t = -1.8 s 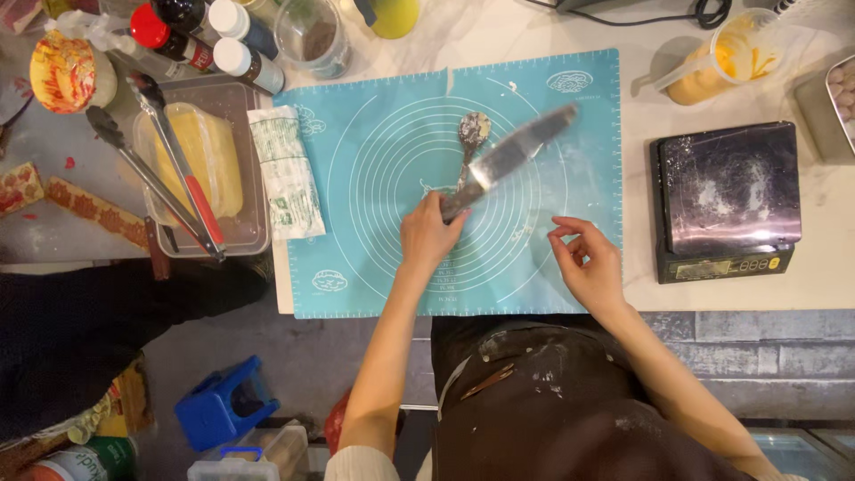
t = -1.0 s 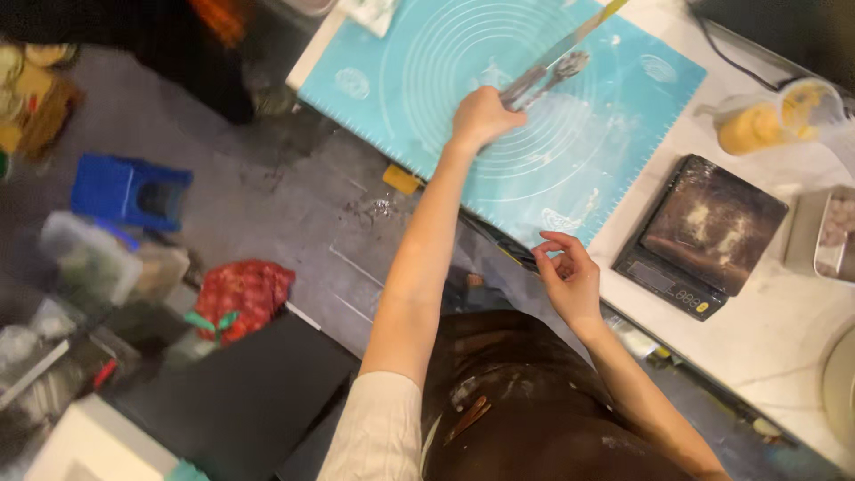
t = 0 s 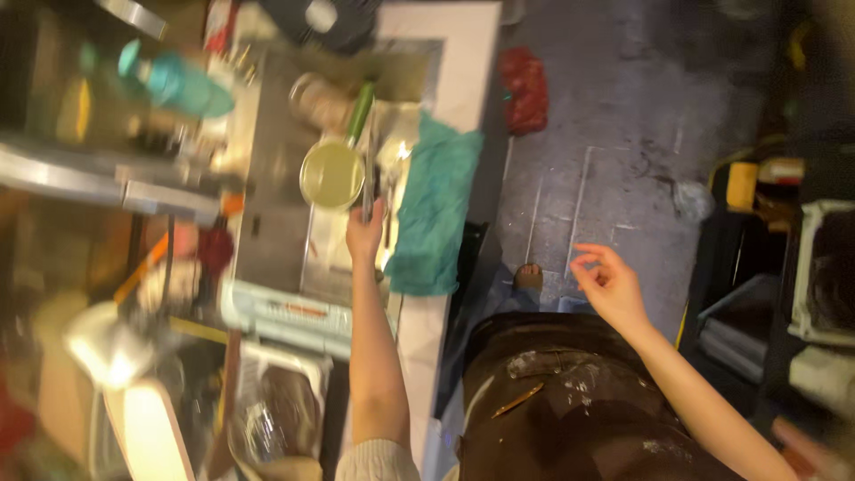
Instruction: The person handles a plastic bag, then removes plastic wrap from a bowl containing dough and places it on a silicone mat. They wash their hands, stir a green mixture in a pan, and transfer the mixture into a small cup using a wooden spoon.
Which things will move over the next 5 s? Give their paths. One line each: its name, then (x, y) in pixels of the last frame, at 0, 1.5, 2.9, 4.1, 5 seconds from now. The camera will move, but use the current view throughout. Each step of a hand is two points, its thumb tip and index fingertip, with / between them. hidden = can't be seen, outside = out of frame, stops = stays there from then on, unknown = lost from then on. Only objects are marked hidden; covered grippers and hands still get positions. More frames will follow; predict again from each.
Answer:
left hand: (381, 201)/(375, 211) outside outside outside outside
right hand: (575, 269)/(578, 247) outside outside outside outside

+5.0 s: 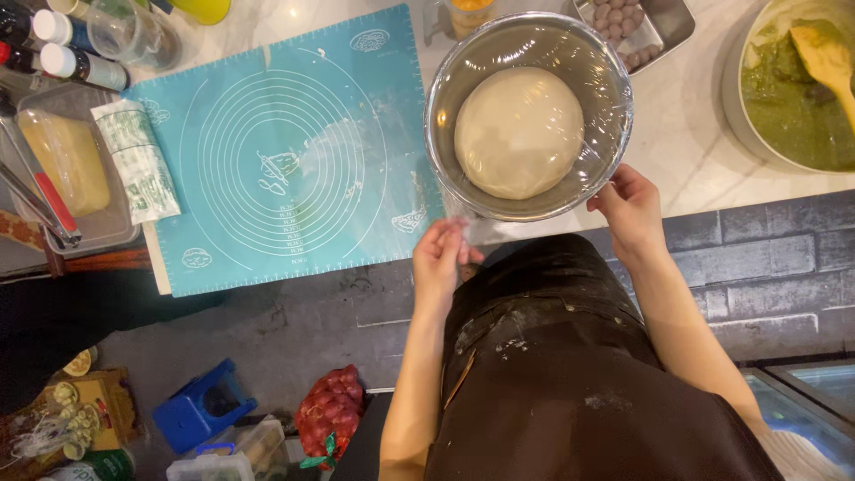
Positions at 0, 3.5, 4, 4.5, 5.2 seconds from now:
steel mixing bowl with dough: (528, 118) (526, 169) (495, 155) (500, 137) (295, 86)
clear plastic wrap: (528, 114) hidden outside outside hidden
right hand: (591, 176)/(587, 170) (576, 128)/(584, 141) (575, 130)/(586, 89) (583, 129)/(581, 66) (325, 110)/(310, 13)

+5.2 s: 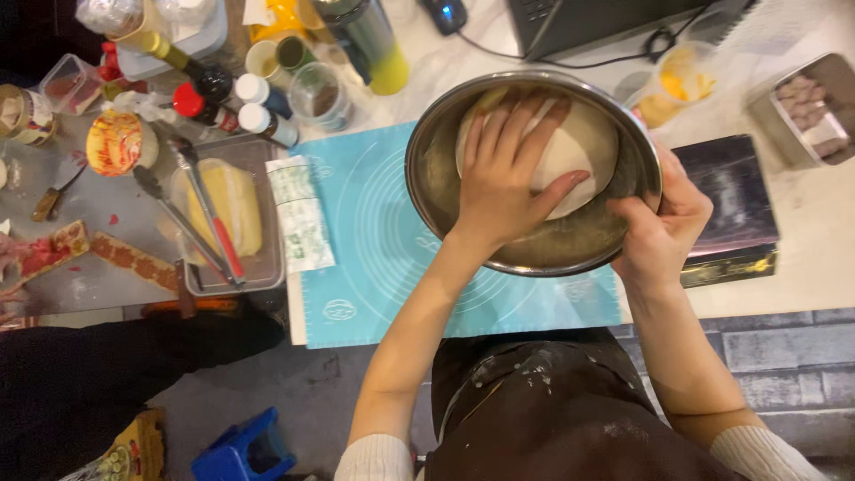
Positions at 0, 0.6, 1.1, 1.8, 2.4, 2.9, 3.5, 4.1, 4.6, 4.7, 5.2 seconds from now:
steel mixing bowl with dough: (534, 174) (637, 165) (563, 167) (475, 168) (475, 147) (328, 250) (257, 274) (238, 234) (231, 317) (254, 360) (445, 474)
small white flour bowl: hidden hidden hidden hidden hidden hidden outside outside outside outside (204, 309)
left hand: (585, 174)/(562, 107) (413, 232)/(401, 202) (366, 339)/(378, 311) (493, 369)/(479, 359) (343, 389)/(313, 380) (219, 421)/(212, 416) (65, 231)/(68, 225) (9, 168)/(10, 178) outside (1, 256)/outside (234, 283)/(219, 270)
right hand: (614, 204)/(635, 134) (694, 227)/(726, 181) unknown

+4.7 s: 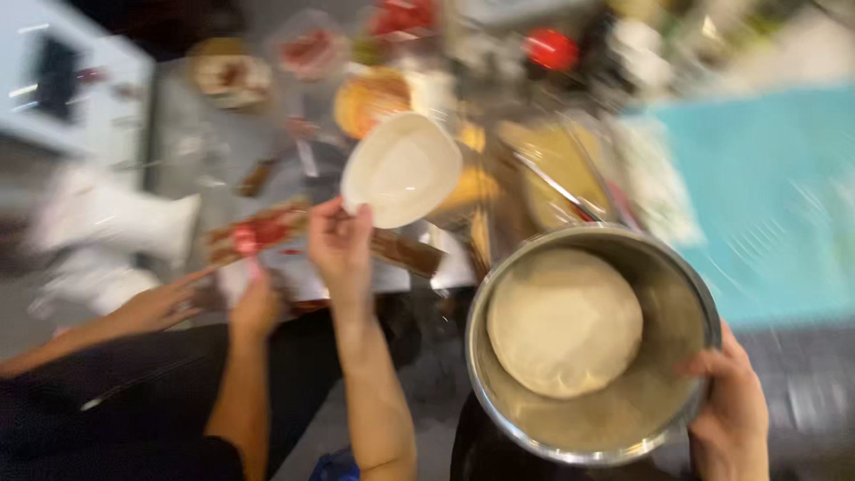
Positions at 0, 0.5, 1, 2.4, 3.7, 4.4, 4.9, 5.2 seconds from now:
steel mixing bowl with dough: (592, 343) (836, 468) outside outside outside outside outside outside
small white flour bowl: (402, 170) (840, 248) outside (816, 47) stops
left hand: (364, 211)/(348, 201) (694, 238)/(676, 223) outside outside (806, 181)/(801, 141) outside outside outside
right hand: (684, 369)/(681, 304) outside outside outside outside outside outside outside

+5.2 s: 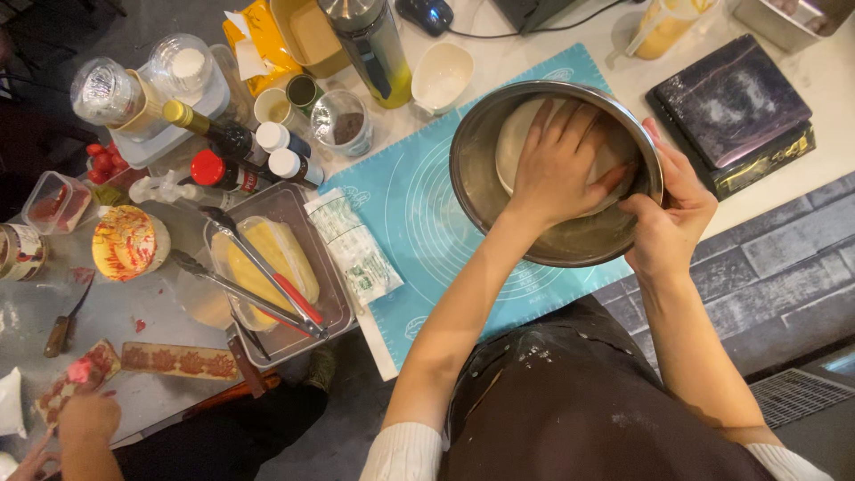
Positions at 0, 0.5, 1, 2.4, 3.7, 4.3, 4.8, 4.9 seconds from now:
steel mixing bowl with dough: (556, 174) (554, 143) (506, 201) (501, 210) (501, 210) (501, 210) (501, 210) hidden
small white flour bowl: (442, 76) (442, 76) (442, 76) (438, 97) outside hidden hidden hidden
left hand: (618, 170)/(602, 120) (472, 163)/(498, 145) (437, 240)/(440, 240) (419, 138)/(430, 154) (3, 320)/(53, 311) (240, 314)/(275, 270) outside outside
right hand: (624, 206)/(641, 139) (605, 202)/(579, 180) (535, 276)/(504, 271) (551, 114)/(546, 87) unknown

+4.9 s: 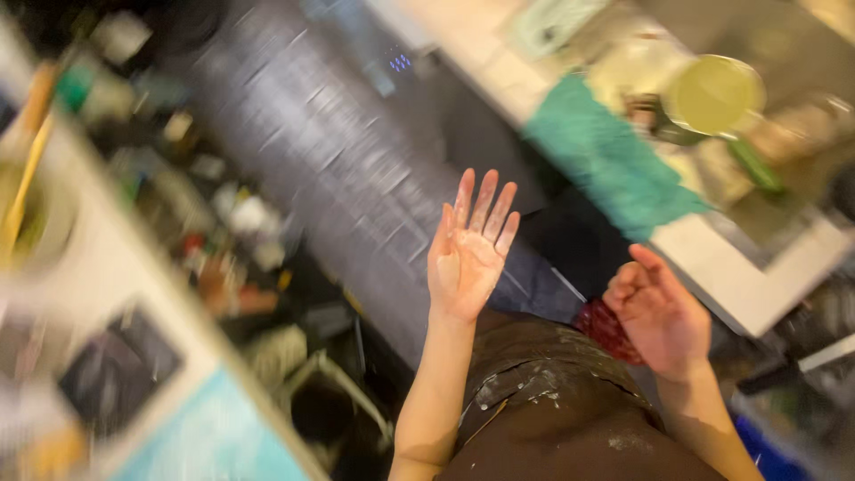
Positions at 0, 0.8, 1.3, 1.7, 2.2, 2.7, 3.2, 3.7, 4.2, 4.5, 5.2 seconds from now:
left hand: (441, 204)/(466, 170) (627, 68)/(636, 77) (711, 9)/(724, 20) (738, 21)/(733, 39) (728, 14)/(735, 26) outside outside/(801, 5) outside (745, 22)/(741, 34) (739, 22)/(730, 37) (669, 50)/(710, 53)
right hand: (668, 266)/(636, 251) (751, 56)/(787, 34) (768, 5)/outside (751, 9)/(723, 15) outside/(714, 5) (786, 23)/(790, 12) outside outside (759, 40)/(737, 30) outside (776, 91)/(762, 71)

